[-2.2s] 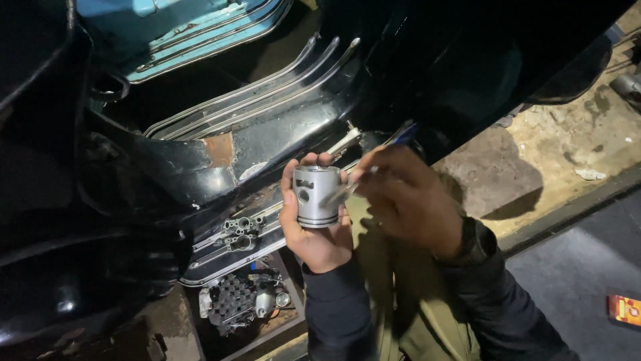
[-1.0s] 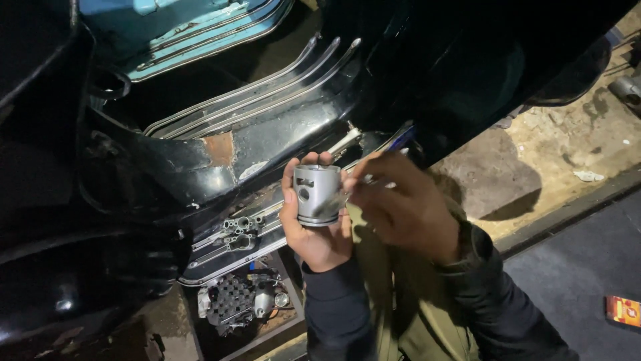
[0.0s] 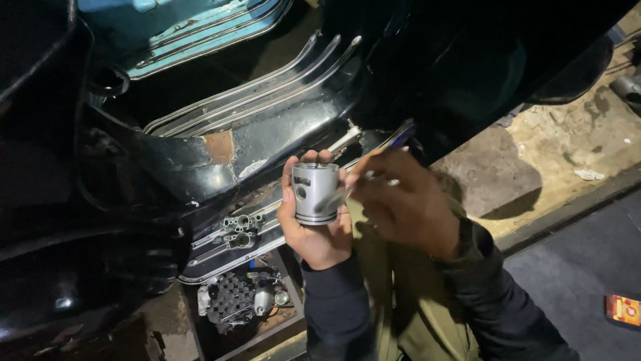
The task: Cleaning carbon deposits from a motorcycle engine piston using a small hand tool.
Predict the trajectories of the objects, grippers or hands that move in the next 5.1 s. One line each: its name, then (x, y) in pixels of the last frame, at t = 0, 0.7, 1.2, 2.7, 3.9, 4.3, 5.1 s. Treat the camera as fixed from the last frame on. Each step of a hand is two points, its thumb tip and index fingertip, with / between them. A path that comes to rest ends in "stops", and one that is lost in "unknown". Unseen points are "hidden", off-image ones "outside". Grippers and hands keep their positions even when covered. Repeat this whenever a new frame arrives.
silver engine piston: (316, 194) (310, 195) (309, 197) stops
left hand: (284, 191)/(291, 161) (281, 190)/(290, 161) (278, 194)/(286, 163) (268, 203)/(272, 168) (270, 196)/(280, 161) (271, 197)/(280, 163) (272, 194)/(285, 161)
right hand: (359, 191)/(351, 193) (355, 196)/(352, 199) (353, 195)/(352, 196) (351, 197)/(350, 199) (356, 195)/(352, 191) (358, 191)/(353, 193) (348, 214)/(342, 212)

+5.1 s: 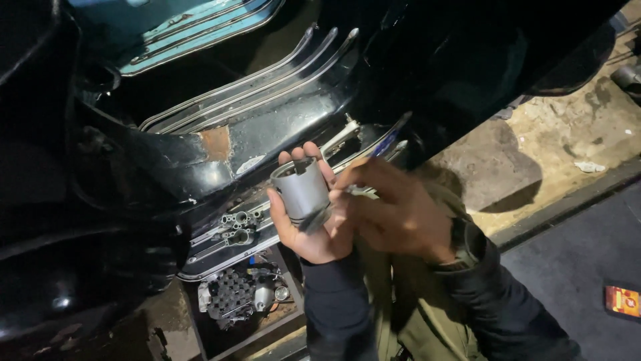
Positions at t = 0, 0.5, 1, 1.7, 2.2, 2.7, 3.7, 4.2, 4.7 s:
silver engine piston: (301, 192) (297, 196) (301, 194) (305, 194) (304, 196) (306, 195) (309, 190) (307, 187) (313, 181)
small blue-handled brush: (359, 175) (360, 174) (360, 174) (359, 175) (366, 163) (359, 174) (361, 172) (368, 161) (365, 166)
left hand: (269, 190)/(282, 157) (267, 193)/(275, 161) (270, 192)/(279, 162) (269, 194)/(275, 163) (258, 205)/(270, 168) (264, 205)/(276, 168) (280, 194)/(274, 163) (278, 195)/(274, 163) (285, 186)/(283, 155)
right hand: (345, 209)/(340, 207) (352, 198)/(341, 199) (346, 206)/(338, 202) (343, 205)/(336, 202) (357, 192)/(354, 188) (345, 203)/(345, 205) (352, 188)/(348, 192) (358, 179)/(354, 180) (355, 184)/(355, 181)

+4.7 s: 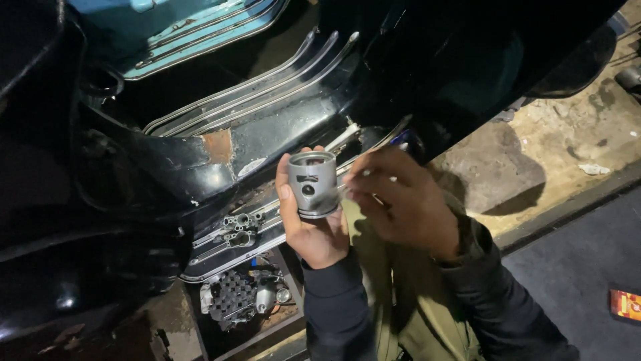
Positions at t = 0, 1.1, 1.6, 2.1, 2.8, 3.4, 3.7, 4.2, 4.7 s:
small blue-handled brush: (363, 170) (363, 171) (369, 162) (361, 178) (361, 174) (361, 178) (367, 170) (366, 174) (363, 186)
left hand: (284, 190)/(283, 159) (279, 189)/(295, 144) (270, 195)/(284, 146) (269, 202)/(292, 148) (267, 202)/(290, 150) (270, 201)/(290, 151) (273, 203)/(287, 152) stops

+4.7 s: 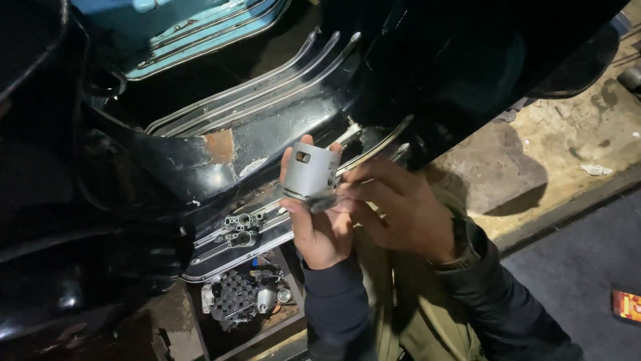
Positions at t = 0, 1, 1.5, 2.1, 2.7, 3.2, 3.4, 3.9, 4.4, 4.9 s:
small blue-handled brush: (365, 186) (366, 188) (372, 184) (367, 196) (365, 199) (371, 194) (370, 197) (370, 185) (370, 192) (377, 187)
left hand: (278, 203)/(288, 153) (269, 202)/(285, 156) (267, 204)/(288, 158) (266, 201)/(286, 155) (268, 203)/(287, 155) (270, 206)/(287, 156) (274, 206)/(289, 157) (267, 205)/(280, 155) (264, 205)/(280, 155) (270, 196)/(290, 152)
right hand: (352, 195)/(351, 194) (347, 198)/(350, 199) (356, 191)/(355, 188) (350, 200)/(349, 196) (348, 202)/(347, 196) (353, 197)/(353, 189) (354, 200)/(356, 189) (358, 193)/(358, 181) (355, 190)/(354, 184) (379, 194)/(363, 184)

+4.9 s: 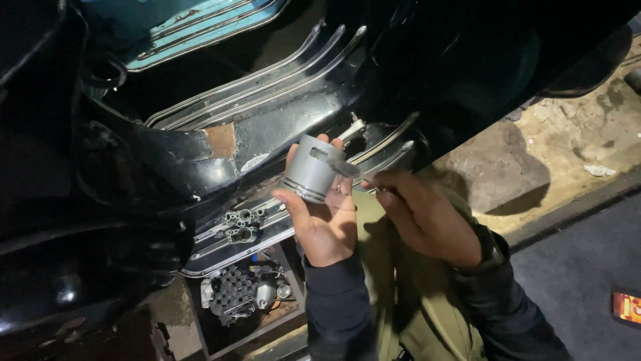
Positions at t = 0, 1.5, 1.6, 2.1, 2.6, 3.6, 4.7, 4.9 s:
silver engine piston: (312, 168) (315, 172) (316, 172) (313, 177) (314, 176) (316, 173) (312, 181) (311, 180)
small blue-handled brush: (383, 187) (386, 185) (381, 204) (386, 191) (383, 196) (372, 213) (380, 203) (381, 190)
left hand: (272, 194)/(294, 149) (273, 196)/(294, 150) (274, 196)/(294, 151) (270, 198)/(291, 153) (269, 195)/(290, 155) (280, 198)/(294, 153) (267, 194)/(286, 162) (272, 196)/(285, 161)
right hand: (385, 194)/(368, 183) (383, 198)/(375, 189) (379, 208)/(371, 196) (380, 203)/(372, 190) (380, 208)/(370, 199) (376, 215)/(367, 202) (376, 210)/(368, 198) (381, 205)/(373, 194)

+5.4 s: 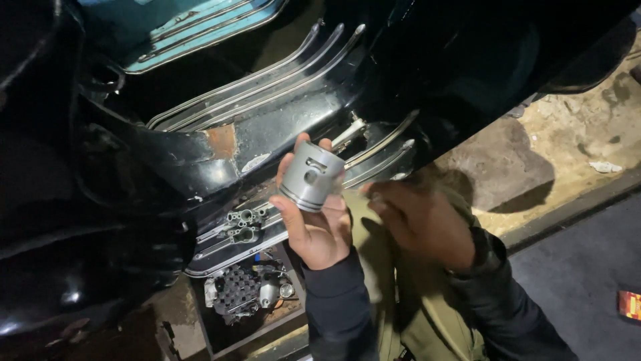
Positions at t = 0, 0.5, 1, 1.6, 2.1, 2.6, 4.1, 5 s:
small blue-handled brush: (378, 197) (376, 205) (369, 208) (374, 204) (366, 212) (378, 201) (380, 185) (390, 183)
right hand: (376, 208)/(367, 199) (376, 214)/(367, 201) (375, 211)/(371, 203) (375, 216)/(367, 205) (374, 217)/(366, 206) (378, 209)/(369, 201) (378, 194)/(369, 183) (383, 192)/(374, 175)

